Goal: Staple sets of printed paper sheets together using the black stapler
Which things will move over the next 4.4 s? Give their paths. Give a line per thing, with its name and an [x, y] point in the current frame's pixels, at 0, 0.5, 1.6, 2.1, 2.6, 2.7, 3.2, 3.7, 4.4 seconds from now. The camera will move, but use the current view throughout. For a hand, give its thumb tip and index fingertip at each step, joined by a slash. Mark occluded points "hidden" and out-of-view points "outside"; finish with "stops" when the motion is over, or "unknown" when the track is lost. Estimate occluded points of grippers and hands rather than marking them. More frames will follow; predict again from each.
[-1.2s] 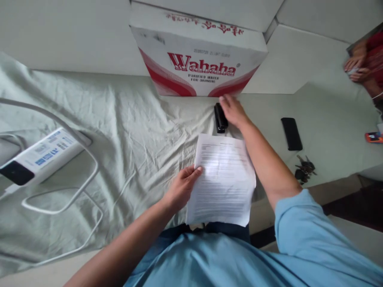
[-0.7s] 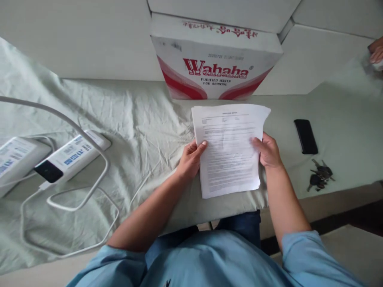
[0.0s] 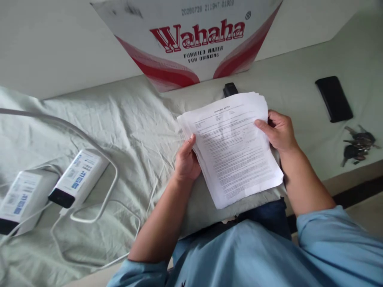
stack of printed paper sheets: [233, 149] [237, 145] [240, 146] [244, 140] [236, 146] [236, 146] [235, 146] [234, 147] [223, 136]
left hand: [198, 134]/[205, 132] [191, 130]/[203, 127] [201, 134]/[208, 132] [199, 133]/[206, 129] [192, 128]/[204, 124] [192, 128]/[205, 124] [203, 135]/[208, 132] [204, 134]/[207, 133] [185, 129]/[197, 127]
right hand: [253, 124]/[258, 124] [263, 114]/[266, 115] [261, 116]/[263, 118] [272, 107]/[275, 114] [259, 116]/[262, 121] [259, 115]/[262, 121] [259, 116]/[262, 123] [258, 118]/[260, 125] [308, 141]/[281, 129]

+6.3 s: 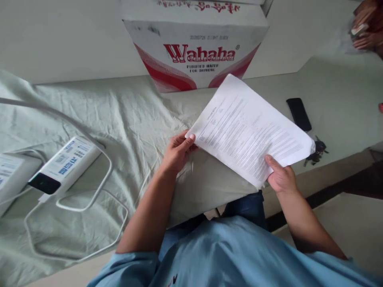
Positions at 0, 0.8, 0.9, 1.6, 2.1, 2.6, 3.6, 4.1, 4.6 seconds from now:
stack of printed paper sheets: [248, 130] [244, 163] [245, 165] [251, 160] [249, 153] [248, 151] [234, 167] hidden hidden
black stapler: [224, 107] [224, 107] [224, 107] [224, 107] [224, 107] [224, 107] [220, 115] [211, 106] [202, 103]
left hand: [194, 135]/[198, 138] [226, 144]/[230, 145] [229, 146]/[231, 148] [219, 130]/[215, 138] [218, 125]/[221, 129] [220, 127]/[220, 130] [219, 137]/[207, 144] unknown
right hand: [266, 154]/[270, 143] [291, 150]/[280, 140] [279, 147]/[269, 136] [259, 129]/[260, 132] [258, 122]/[261, 125] [250, 96]/[249, 98] [208, 90]/[209, 90] [200, 100]/[207, 86] [206, 97]/[206, 96]

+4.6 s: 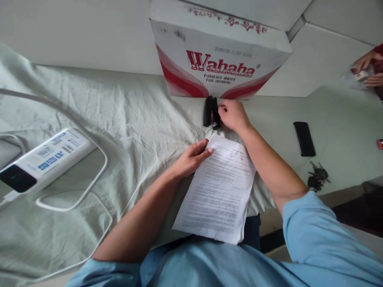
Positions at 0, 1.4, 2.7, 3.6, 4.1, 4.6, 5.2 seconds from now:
stack of printed paper sheets: hidden [210, 189] [218, 164] [220, 156] [225, 159] [224, 164] [231, 152]
right hand: [217, 107]/[216, 106] [212, 106]/[215, 108] [256, 132]/[251, 129] [245, 133]/[250, 134] [253, 132]/[254, 136] unknown

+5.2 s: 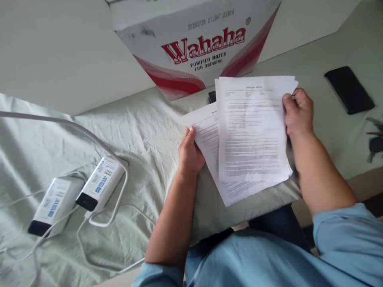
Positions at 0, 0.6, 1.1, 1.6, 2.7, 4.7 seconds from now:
stack of printed paper sheets: [247, 137] [249, 149] [247, 151] [245, 153] [242, 154] [248, 131]
left hand: [195, 124]/[198, 124] [201, 125]/[210, 129] [197, 122]/[204, 126] [197, 122]/[200, 126] [203, 126]/[204, 127] [195, 130]/[192, 129]
right hand: [281, 93]/[285, 100] [264, 104]/[268, 109] [263, 106]/[267, 113] [260, 110]/[266, 117] [262, 107]/[266, 112] [274, 151]/[271, 137]

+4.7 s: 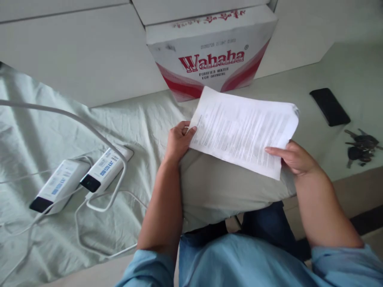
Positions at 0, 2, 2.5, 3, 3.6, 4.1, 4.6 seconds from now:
stack of printed paper sheets: [242, 132] hidden [269, 149] [279, 159] [248, 161] [246, 162] [244, 162]
left hand: [196, 128]/[194, 127] [218, 129]/[230, 115] [218, 128]/[229, 114] [219, 128]/[211, 117] [228, 149]/[226, 145] [227, 151]/[225, 146] [217, 142]/[224, 145]

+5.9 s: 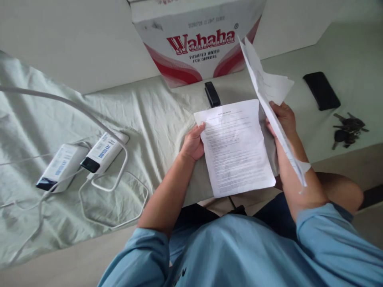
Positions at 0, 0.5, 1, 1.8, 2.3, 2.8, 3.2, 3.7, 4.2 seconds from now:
stack of printed paper sheets: [242, 145] [238, 141] [238, 142] [240, 143] [244, 132] [241, 145] [236, 143] [236, 144] [233, 140]
left hand: [207, 124]/[210, 123] [199, 119]/[212, 117] [197, 117]/[211, 114] [202, 119]/[211, 116] [201, 120]/[209, 120] [207, 121]/[209, 121] [201, 119]/[208, 119] [204, 119]/[210, 118] [202, 121]/[205, 120]

